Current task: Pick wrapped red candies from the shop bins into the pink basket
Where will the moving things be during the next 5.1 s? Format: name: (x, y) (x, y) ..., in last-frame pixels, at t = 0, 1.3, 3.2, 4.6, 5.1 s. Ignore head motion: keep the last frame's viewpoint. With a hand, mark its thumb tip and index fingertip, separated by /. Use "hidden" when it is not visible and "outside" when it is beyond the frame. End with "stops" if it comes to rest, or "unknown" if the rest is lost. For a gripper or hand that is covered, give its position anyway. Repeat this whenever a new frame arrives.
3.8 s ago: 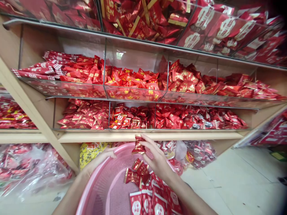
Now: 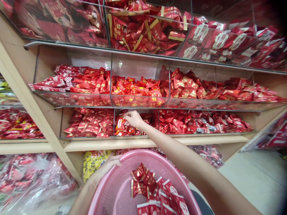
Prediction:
dark red and gold candy: hidden hidden (151, 136) (146, 113) hidden
right hand: (124, 117)/(123, 118) (147, 135)/(142, 131) (153, 141)/(156, 132) (145, 117)/(143, 113) (142, 131)/(138, 125)

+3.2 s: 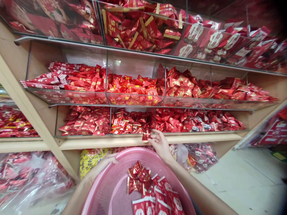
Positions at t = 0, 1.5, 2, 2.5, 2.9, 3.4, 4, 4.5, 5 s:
dark red and gold candy: (147, 134) (142, 111) hidden hidden hidden hidden hidden hidden hidden
right hand: (148, 139)/(152, 131) (142, 115)/(140, 112) (139, 129)/(134, 123) (138, 121)/(137, 121) (140, 129)/(136, 127) (140, 130)/(137, 126) (138, 122)/(137, 117) (129, 117)/(130, 114) unknown

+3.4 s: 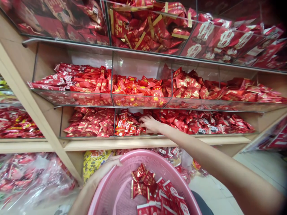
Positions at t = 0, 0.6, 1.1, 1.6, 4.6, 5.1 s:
orange-red candy with white label: hidden (143, 119) (137, 116) hidden hidden hidden
right hand: (145, 132)/(141, 128) (143, 124)/(142, 118) (134, 119)/(135, 116) unknown

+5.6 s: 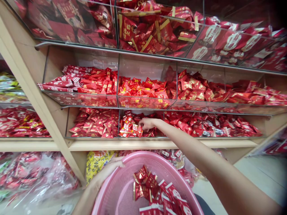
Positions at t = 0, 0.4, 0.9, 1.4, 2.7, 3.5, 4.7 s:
pink plastic basket: (147, 188) (146, 188) (147, 189) (147, 189) (147, 190) (148, 193) (147, 194)
right hand: (143, 131)/(139, 131) (141, 126)/(139, 125) (140, 120)/(143, 120) (135, 108)/(136, 111) (132, 110)/(131, 112) (153, 121)/(151, 122) (151, 132)/(149, 137)

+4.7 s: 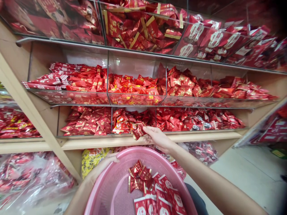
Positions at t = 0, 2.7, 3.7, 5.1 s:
right hand: (142, 128)/(141, 133) (146, 121)/(144, 122) (142, 112)/(140, 112) (144, 136)/(141, 142)

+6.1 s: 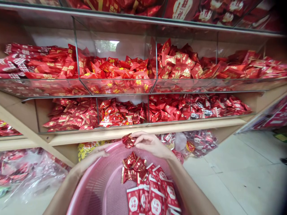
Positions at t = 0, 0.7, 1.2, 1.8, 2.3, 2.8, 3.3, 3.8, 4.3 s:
pink plastic basket: (124, 182) (127, 171) (127, 167) (128, 168) (127, 169) (126, 170) (127, 167) (127, 165) (126, 168)
left hand: (110, 153)/(117, 143) (124, 138)/(126, 145) (133, 100)/(133, 101) (135, 125)/(132, 117) (132, 121)/(130, 120) (133, 117)/(129, 116) (130, 113)/(132, 112) (131, 114)/(135, 111) (129, 103)/(130, 105)
right hand: (138, 146)/(136, 147) (138, 150)/(133, 151) (140, 140)/(137, 136) (139, 142)/(137, 139) stops

